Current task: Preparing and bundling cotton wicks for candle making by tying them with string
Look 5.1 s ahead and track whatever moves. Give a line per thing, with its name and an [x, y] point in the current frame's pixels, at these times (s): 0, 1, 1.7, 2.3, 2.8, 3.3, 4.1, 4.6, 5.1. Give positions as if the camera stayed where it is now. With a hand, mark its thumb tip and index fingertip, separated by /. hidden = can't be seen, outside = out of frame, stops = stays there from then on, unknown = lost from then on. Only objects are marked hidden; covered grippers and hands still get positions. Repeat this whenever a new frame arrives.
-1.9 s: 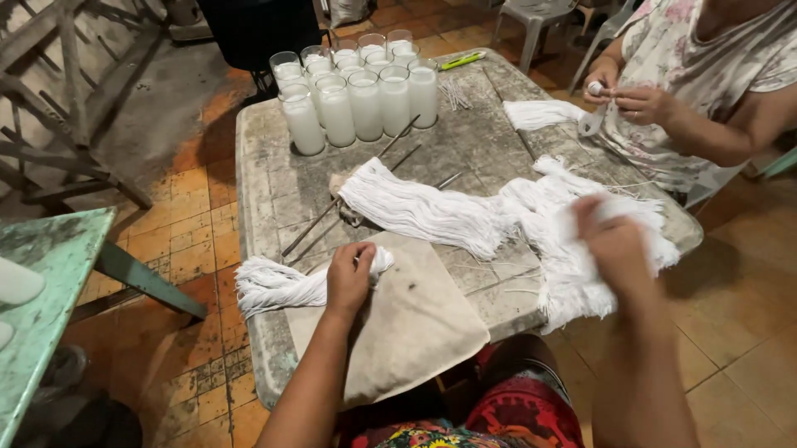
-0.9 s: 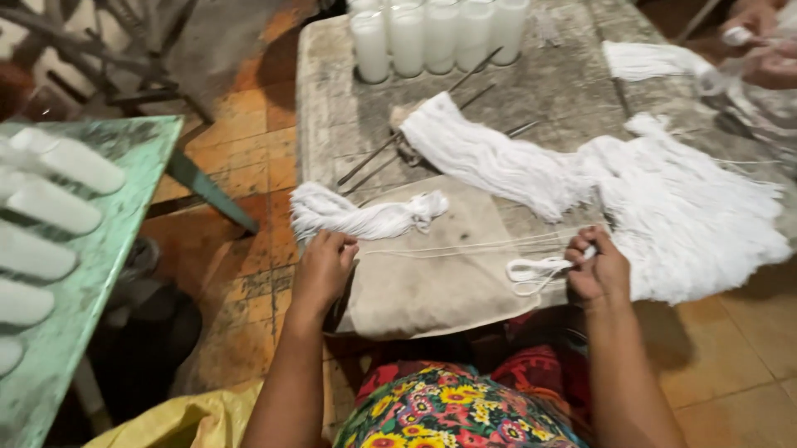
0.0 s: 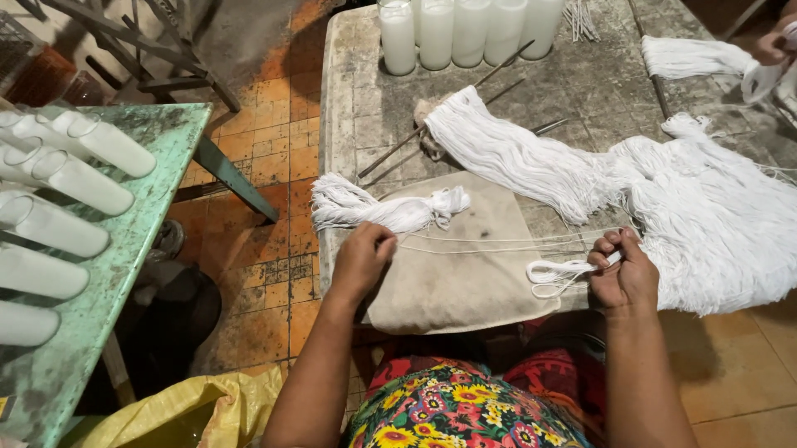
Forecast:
thin bunch of looped white wicks: [567, 268] [618, 269] [573, 261] [554, 261] [562, 259] [544, 253] [683, 245] [481, 186] [480, 192]
left hand: [395, 241]/[394, 242] [365, 250]/[358, 249] [502, 246]/[501, 238] [492, 237]/[487, 230] [495, 247]/[492, 242] [498, 250]/[495, 242] [440, 193]/[443, 188] stops
right hand: [619, 230]/[626, 233] [627, 215]/[667, 196] [506, 242]/[540, 205] [502, 245]/[501, 242] [508, 244]/[516, 240] [537, 237]/[531, 247] [759, 189]/[768, 193] [450, 189]/[450, 179] [450, 192]/[447, 189]

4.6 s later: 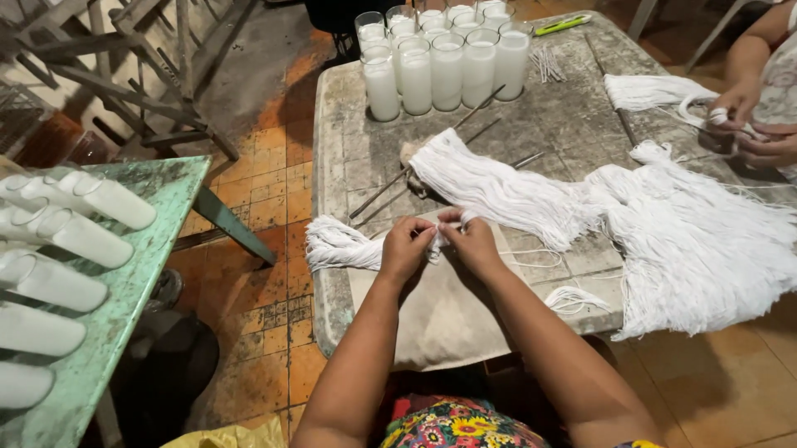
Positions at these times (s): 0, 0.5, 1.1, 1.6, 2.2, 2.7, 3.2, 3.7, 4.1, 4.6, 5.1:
thin bunch of looped white wicks: [471, 221] [469, 227] [509, 257] [639, 207] [541, 262] [557, 254] [581, 308] [578, 313] [573, 314] [586, 313] [607, 293]
left hand: [436, 229]/[432, 225] [434, 233]/[433, 229] [425, 218]/[428, 224] [436, 214]/[438, 215] [484, 271]/[487, 268] [475, 276]/[476, 289] [378, 275]/[377, 290] [407, 288]/[403, 283] [388, 308]/[384, 311] [385, 312]/[382, 307] [381, 287]/[377, 281]
right hand: [441, 225]/[440, 216] [441, 228]/[438, 226] [520, 202]/[512, 202] [616, 220]/[618, 219] [512, 266]/[508, 268] [526, 260]/[522, 260] [610, 264]/[579, 252] [609, 268]/[608, 269] [602, 265]/[599, 268] [641, 266]/[639, 256] [608, 257]/[630, 237]

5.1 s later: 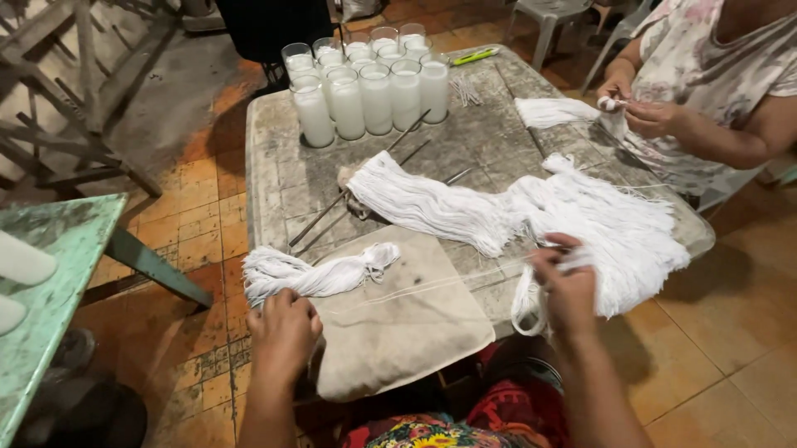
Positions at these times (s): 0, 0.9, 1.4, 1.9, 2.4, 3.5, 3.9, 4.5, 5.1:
thin bunch of looped white wicks: [533, 292] [495, 299] [479, 297] [475, 302] [481, 293] [515, 270] [510, 271] [467, 284] [531, 229]
left hand: [325, 315]/[320, 309] [422, 297]/[423, 296] [413, 292]/[415, 289] [425, 303]/[425, 300] [430, 292]/[427, 289] [414, 307]/[410, 310] [370, 244]/[367, 241] [368, 249]/[369, 250] [360, 243]/[366, 242]
right hand: [530, 260]/[546, 240] [431, 290]/[429, 287] [426, 299]/[427, 298] [436, 292]/[432, 295] [439, 287]/[439, 286] [629, 208]/[608, 191] [467, 231]/[471, 209] [371, 254]/[368, 253] [570, 174]/[565, 182]

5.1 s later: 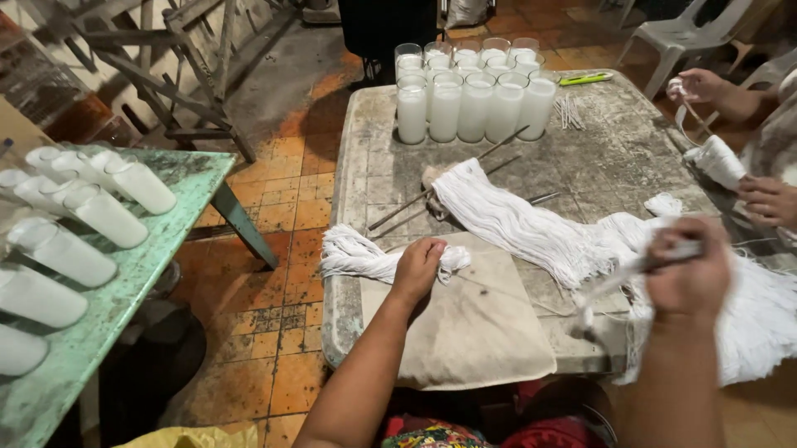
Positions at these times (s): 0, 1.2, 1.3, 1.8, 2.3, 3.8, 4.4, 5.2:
thin bunch of looped white wicks: [629, 271] [572, 339] [569, 339] [569, 337] [567, 338] [565, 341] [552, 322] [522, 320]
left hand: [441, 244]/[445, 244] [387, 294]/[386, 296] [395, 292]/[394, 291] [385, 298]/[383, 301] [384, 313]/[380, 310] [504, 334]/[507, 329] [491, 308]/[491, 303] [498, 308]/[497, 303]
right hand: [691, 223]/[682, 230] [604, 290]/[611, 298] [598, 290]/[605, 297] [606, 284]/[603, 276] [598, 286]/[592, 278] [486, 318]/[476, 327] [500, 306]/[501, 306] [531, 301]/[515, 301]

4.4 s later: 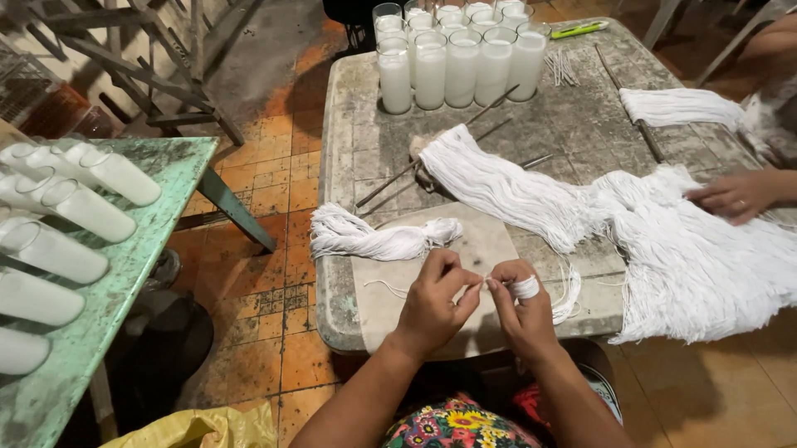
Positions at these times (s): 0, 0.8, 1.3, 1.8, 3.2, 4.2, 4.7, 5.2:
thin bunch of looped white wicks: [542, 292] [511, 292] [574, 285] [574, 258] [650, 230] [567, 305] stops
left hand: [478, 283]/[478, 277] [486, 282]/[485, 277] [487, 301]/[490, 293] [436, 234]/[434, 230] [422, 223]/[427, 223] [378, 275]/[378, 276] [385, 295]/[382, 292] [406, 283]/[403, 285]
right hand: [489, 280]/[489, 280] [520, 272]/[504, 273] [607, 245]/[589, 224] [513, 209]/[506, 195] [752, 171]/[732, 188] [592, 243]/[598, 247] stops

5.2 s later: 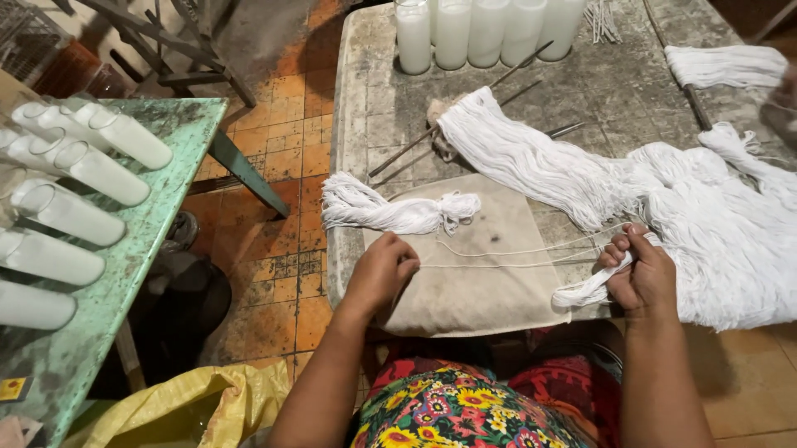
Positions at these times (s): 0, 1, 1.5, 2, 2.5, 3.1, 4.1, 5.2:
thin bunch of looped white wicks: [593, 286] [612, 263] [577, 276] [570, 294] [569, 286] [564, 261] [521, 170] [584, 107]
left hand: [418, 259]/[415, 261] [421, 250]/[422, 241] [501, 258]/[500, 251] [496, 249]/[495, 244] [503, 262]/[497, 257] [498, 254]/[498, 249] [459, 197]/[458, 191] [456, 207]/[455, 194]
right hand: [625, 228]/[634, 230] [577, 251]/[610, 215] [508, 256]/[529, 220] [502, 261]/[500, 257] [511, 254]/[510, 253] [536, 245]/[529, 256] [497, 192]/[499, 184] [561, 121]/[548, 129]

